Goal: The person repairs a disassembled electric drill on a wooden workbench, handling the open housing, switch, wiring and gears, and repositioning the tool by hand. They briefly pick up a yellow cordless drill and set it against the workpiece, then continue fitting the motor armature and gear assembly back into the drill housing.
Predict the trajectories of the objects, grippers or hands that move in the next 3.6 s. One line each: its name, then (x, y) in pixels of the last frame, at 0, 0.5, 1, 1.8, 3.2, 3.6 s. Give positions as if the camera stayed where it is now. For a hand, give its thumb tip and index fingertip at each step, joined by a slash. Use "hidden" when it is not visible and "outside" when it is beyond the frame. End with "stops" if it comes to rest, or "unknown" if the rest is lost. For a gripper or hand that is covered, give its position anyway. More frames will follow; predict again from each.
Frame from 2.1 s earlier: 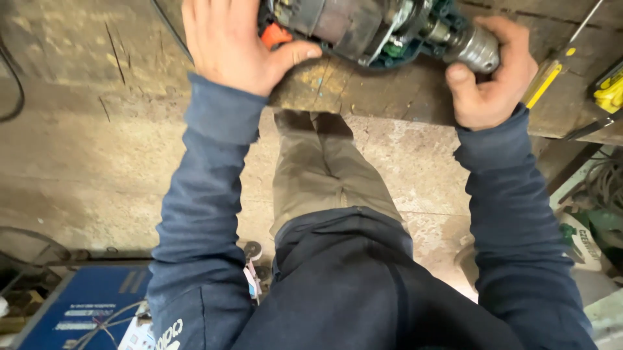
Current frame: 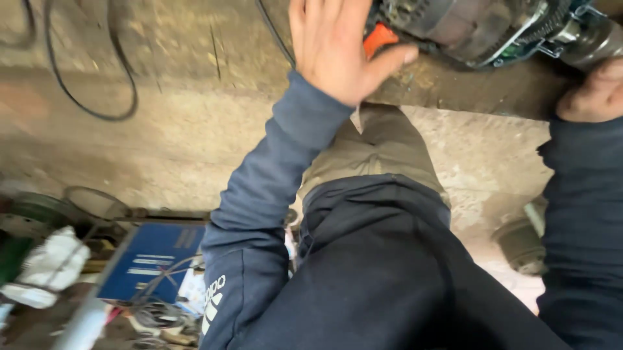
opened teal electric drill: (477, 24) (457, 44) (449, 48) (436, 62) (402, 66) (400, 59)

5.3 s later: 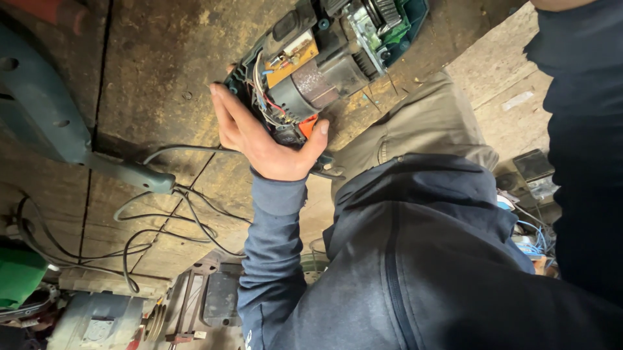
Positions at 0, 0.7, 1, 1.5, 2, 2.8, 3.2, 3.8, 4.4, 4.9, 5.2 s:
opened teal electric drill: (319, 78) (321, 76) (325, 74) (317, 88) (324, 92) (326, 91) (326, 92) (324, 94) (324, 85) (333, 36) (348, 34)
left hand: (325, 121)/(218, 91) (322, 124)/(221, 92) (318, 125)/(227, 92) (315, 126)/(233, 97) (324, 126)/(247, 95) (327, 129)/(247, 96) (327, 130)/(246, 96) (319, 136)/(244, 97) (319, 122)/(227, 90) (386, 100)/(329, 18) (386, 70)/outside

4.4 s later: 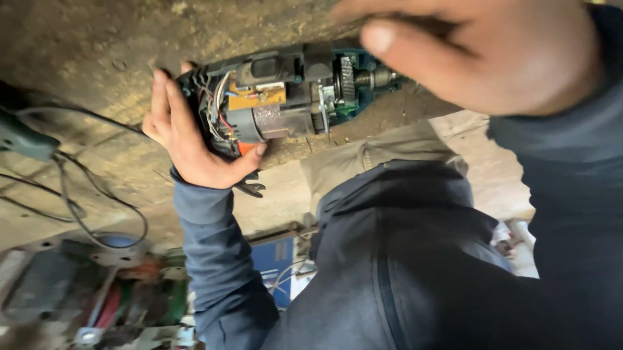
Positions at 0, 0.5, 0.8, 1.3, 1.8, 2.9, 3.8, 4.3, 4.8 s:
opened teal electric drill: (277, 107) (306, 71) (320, 74) (318, 76) (310, 82) (300, 83) (294, 81) (284, 89) (284, 88)
left hand: (263, 141)/(167, 78) (337, 144)/(309, 55) (343, 118)/(320, 36) (344, 136)/(320, 13) (330, 131)/(318, 14) (316, 135)/(304, 46) (312, 131)/(303, 27) (308, 126)/(291, 35) (295, 126)/(283, 36)
right hand: (375, 39)/(361, 19) (503, 92)/(507, 64) (496, 95)/(501, 76) (488, 97)/(490, 82) (488, 85)/(494, 73) (482, 80)/(489, 67) (432, 101)/(516, 13) (382, 94)/(399, 26) (385, 92)/(402, 20)

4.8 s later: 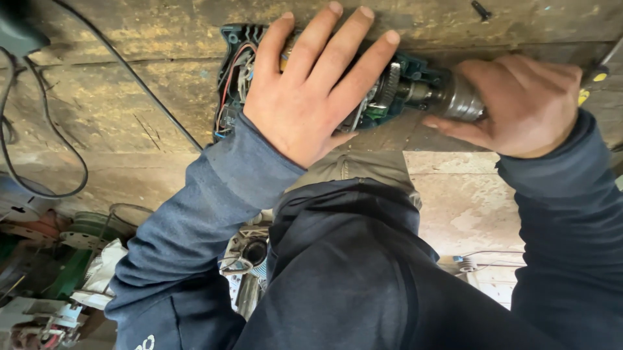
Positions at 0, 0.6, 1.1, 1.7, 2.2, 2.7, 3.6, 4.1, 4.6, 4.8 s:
opened teal electric drill: (346, 86) (344, 88) (346, 85) (333, 86) (335, 103) (301, 104) (257, 108) (266, 110) (268, 106) (261, 106)
left hand: (336, 125)/(383, 39) (342, 116)/(376, 43) (341, 128)/(379, 40) (306, 139)/(315, 42) (257, 155)/(212, 57) (246, 124)/(228, 80) (212, 174)/(199, 104) (212, 165)/(210, 110) (211, 155)/(208, 104) (210, 154)/(204, 102)
right hand: (425, 121)/(467, 66) (430, 122)/(466, 68) (426, 123)/(468, 67) (530, 105)/(596, 84) (544, 131)/(566, 125) (509, 134)/(539, 129) (274, 142)/(257, 75) (283, 140)/(252, 78) (282, 133)/(280, 69) (292, 92)/(297, 78)

